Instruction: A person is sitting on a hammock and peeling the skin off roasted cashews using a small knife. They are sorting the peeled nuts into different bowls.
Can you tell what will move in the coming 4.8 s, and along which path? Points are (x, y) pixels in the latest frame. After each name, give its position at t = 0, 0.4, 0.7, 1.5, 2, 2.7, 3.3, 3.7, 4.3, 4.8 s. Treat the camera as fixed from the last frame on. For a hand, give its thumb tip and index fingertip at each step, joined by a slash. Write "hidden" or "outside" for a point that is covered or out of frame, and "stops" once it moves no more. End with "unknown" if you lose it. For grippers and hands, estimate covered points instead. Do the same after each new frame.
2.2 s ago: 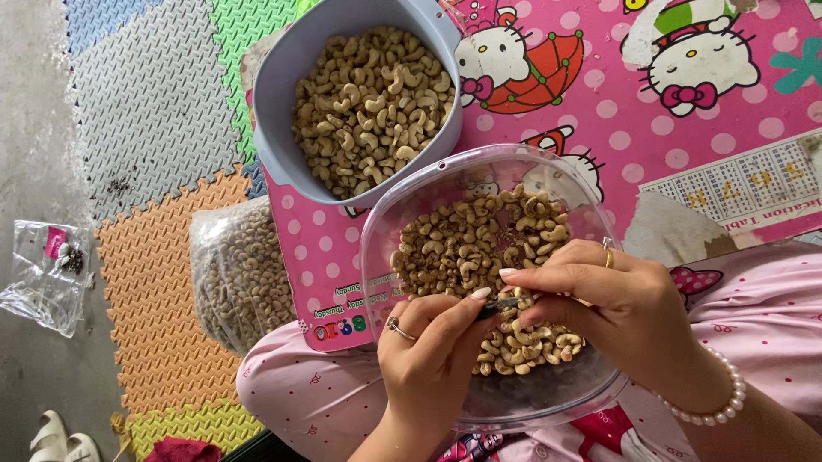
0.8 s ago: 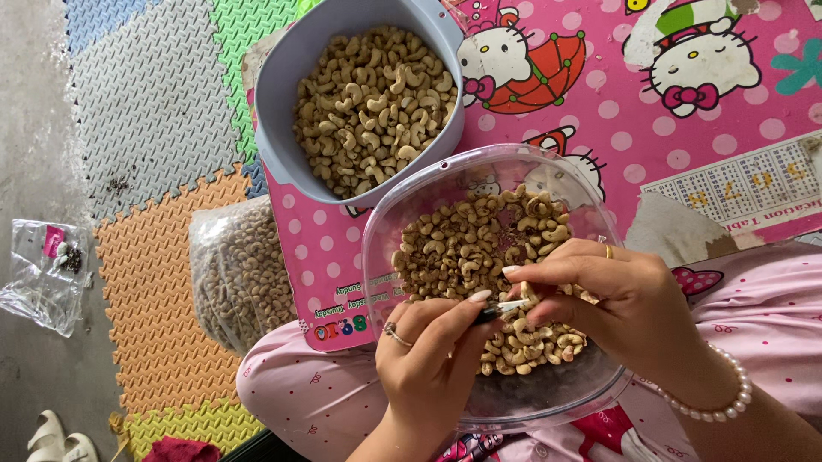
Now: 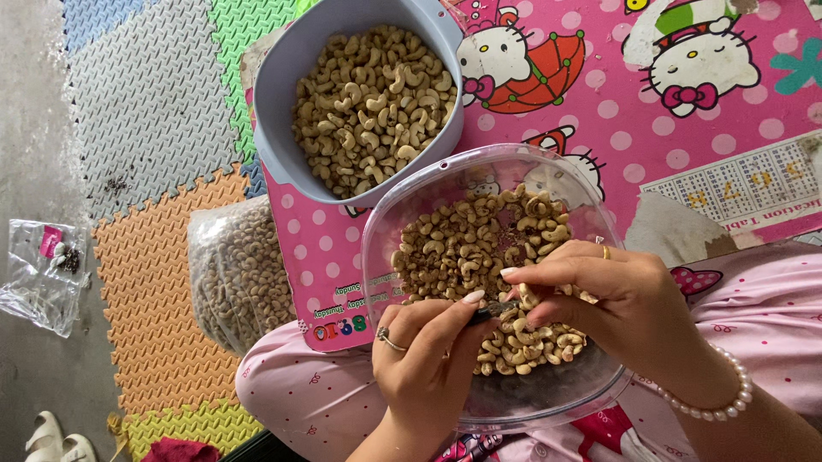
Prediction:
small black-handled knife: (488, 311) (487, 312) (497, 314) (476, 312) (470, 308) (443, 310) (406, 313) (411, 315) (418, 308) (461, 313)
cashew nut: (528, 295) (531, 298) (530, 297) (522, 287) (532, 305) (536, 322) hidden hidden hidden hidden
cashew nut: hidden hidden hidden hidden hidden hidden hidden hidden (490, 284) (510, 298)
left hand: (488, 318)/(474, 306) (489, 318)/(478, 303) (502, 320)/(490, 301) (478, 316)/(467, 304) (474, 315)/(463, 301) (455, 311)/(445, 302) (426, 308)/(417, 298) (433, 312)/(420, 300) (437, 304)/(427, 299) (476, 317)/(465, 302)
right hand: (526, 319)/(511, 273) (526, 315)/(516, 274) (526, 316)/(516, 275) (528, 301)/(527, 271) (537, 306)/(545, 278) (524, 366)/(528, 308) (471, 197)/(463, 155) (544, 227)/(531, 226) (491, 281)/(484, 277) (525, 304)/(527, 292)

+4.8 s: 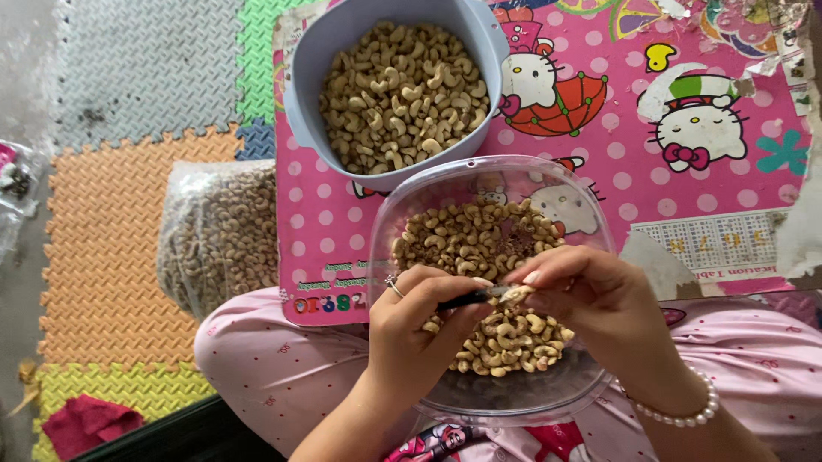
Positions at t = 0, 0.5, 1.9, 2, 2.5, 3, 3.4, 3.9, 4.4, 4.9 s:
small black-handled knife: (473, 298) (495, 307) (484, 289) (489, 295) (486, 289) (489, 290) (485, 285) (479, 279) (475, 276) (482, 286)
cashew nut: (518, 294) (529, 299) (531, 283) (527, 284) (527, 285) (527, 277) (522, 277) (520, 275) (522, 280) (531, 277)
left hand: (486, 304)/(479, 287) (498, 315)/(490, 295) (484, 296)/(477, 278) (489, 302)/(480, 284) (482, 293)/(473, 280) (487, 295)/(478, 282) (487, 288)/(474, 278) (474, 286)/(466, 273) (472, 282)/(466, 269) (481, 290)/(472, 277)
right hand: (530, 302)/(535, 290) (534, 314)/(552, 291) (532, 302)/(552, 286) (532, 297)/(555, 286) (531, 301)/(551, 288) (528, 293)/(549, 288) (521, 292)/(537, 287) (523, 288)/(539, 288) (525, 292)/(550, 297) (535, 295)/(558, 295)

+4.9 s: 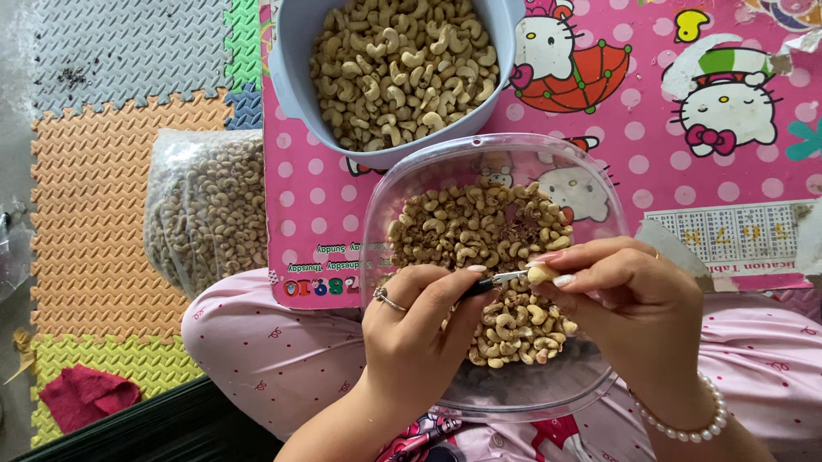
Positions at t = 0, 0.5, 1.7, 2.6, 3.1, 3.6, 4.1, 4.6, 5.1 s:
small black-handled knife: (485, 284) (479, 283) (422, 277) (430, 278) (472, 286) (489, 273) (494, 283) stops
cashew nut: hidden hidden hidden (513, 240) (547, 276) (522, 250) (525, 260) (526, 265) (521, 266)
left hand: (484, 288)/(475, 274) (482, 289)/(471, 274) (441, 274)/(429, 268) (447, 280)/(438, 267) (485, 294)/(476, 277) (487, 282)/(484, 265) (492, 291)/(486, 270) (490, 294)/(481, 273) (487, 293)/(478, 273)
right hand: (542, 292)/(569, 295) (563, 284)/(569, 267) (511, 145)/(489, 110) (516, 248)/(493, 224) (549, 254)/(550, 258) (529, 278)/(522, 235) (535, 277)/(520, 239) (535, 283)/(526, 247) (532, 288)/(542, 244)

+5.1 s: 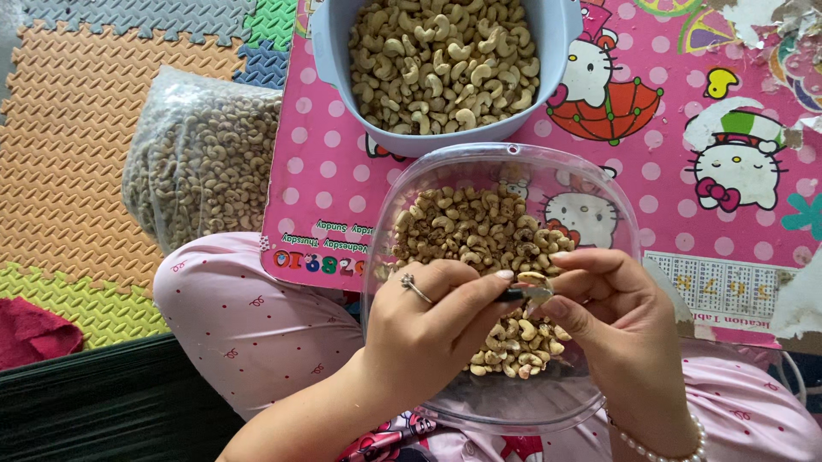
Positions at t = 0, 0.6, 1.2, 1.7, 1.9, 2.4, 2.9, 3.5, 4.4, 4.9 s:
small black-handled knife: (511, 294) (492, 273) (502, 281) (507, 284) (504, 279) (478, 259) (510, 287) (507, 285) (493, 271) (505, 276)
cashew nut: (536, 281) (532, 283) (533, 276) (539, 277) (538, 276) (542, 279) (538, 271) (543, 275) (560, 260) (558, 268)
left hand: (507, 301)/(503, 279) (482, 277)/(482, 262) (497, 286)/(492, 267) (502, 291)/(498, 269) (497, 286)/(493, 267) (476, 267)/(469, 248) (503, 292)/(500, 276) (500, 292)/(499, 272) (490, 280)/(491, 259) (500, 284)/(497, 264)
right hand: (545, 304)/(560, 263) (541, 300)/(565, 295) (537, 294)/(561, 293) (550, 294)/(565, 285) (548, 291)/(563, 288) (552, 290)/(570, 288) (547, 295)/(566, 277) (557, 291)/(565, 278) (571, 282)/(569, 257) (557, 285)/(563, 272)

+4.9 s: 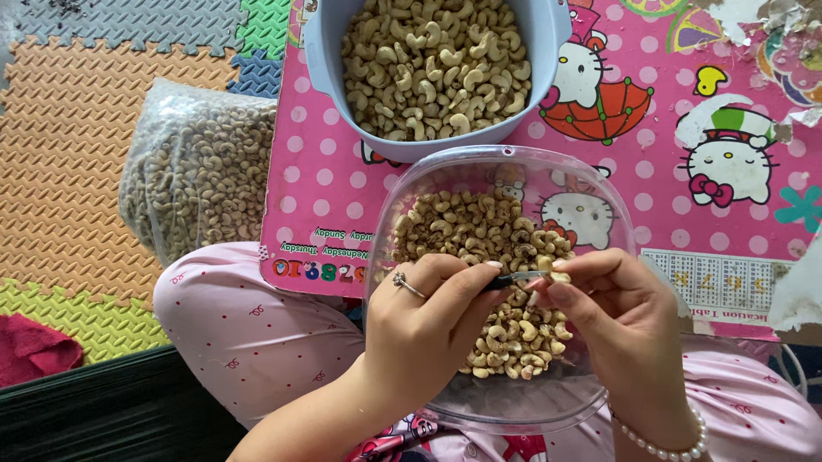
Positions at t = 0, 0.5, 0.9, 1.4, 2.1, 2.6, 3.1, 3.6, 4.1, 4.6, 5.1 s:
small black-handled knife: (502, 280) (500, 283) (515, 296) (510, 293) (511, 290) (507, 287) (503, 289) (513, 301) (515, 303) (500, 282) (472, 279)
cashew nut: (555, 269) (554, 274) (554, 276) (551, 279) (549, 279) (547, 278) (553, 275) (553, 282) (554, 286) (554, 287) (532, 301)
left hand: (497, 287)/(493, 268) (499, 290)/(494, 269) (511, 303)/(507, 284) (507, 300)/(500, 280) (501, 298)/(498, 277) (492, 290)/(496, 276) (501, 297)/(494, 275) (509, 308)/(504, 289) (510, 311)/(506, 292) (497, 290)/(491, 270) (478, 284)/(474, 268)
right hand: (554, 286)/(560, 272) (551, 291)/(559, 278) (552, 303)/(568, 284) (547, 306)/(567, 289) (540, 306)/(559, 291) (537, 302)/(553, 287) (558, 293)/(565, 281) (570, 306)/(568, 292) (574, 306)/(570, 293) (573, 305)/(571, 295) (532, 321)/(529, 306)

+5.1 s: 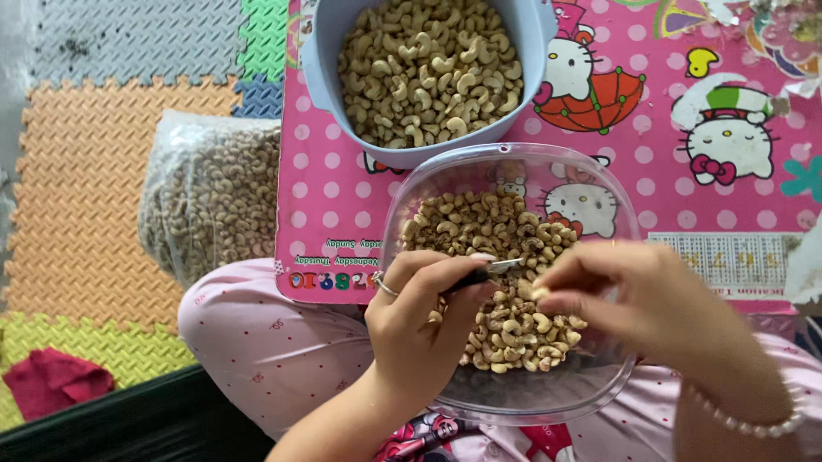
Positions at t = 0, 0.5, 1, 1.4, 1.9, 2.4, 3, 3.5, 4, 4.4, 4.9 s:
small black-handled knife: (478, 275) (456, 270) (467, 274) (467, 273) (470, 272) (453, 275) (459, 273) (505, 278) (532, 298) (530, 295) (517, 282)
cashew nut: hidden hidden hidden hidden hidden (493, 266) (532, 260) (556, 294) (566, 288) (562, 285) (558, 289)
left hand: (484, 279)/(478, 263) (471, 274)/(466, 258) (480, 280)/(473, 265) (477, 279)/(473, 263) (484, 278)/(476, 259) (474, 275)/(469, 259) (480, 270)/(478, 258) (513, 285)/(512, 268) (535, 306)/(533, 285) (531, 300)/(524, 282) (519, 286)/(509, 270)
right hand: (543, 312)/(538, 298) (533, 206)/(535, 206) (541, 223)/(536, 226) (541, 229)/(524, 223) (552, 241)/(531, 241) (526, 239)/(485, 223) (547, 248)/(543, 219) (550, 321)/(545, 280) (565, 310)/(569, 275) (571, 308)/(588, 291) (562, 310)/(581, 299)

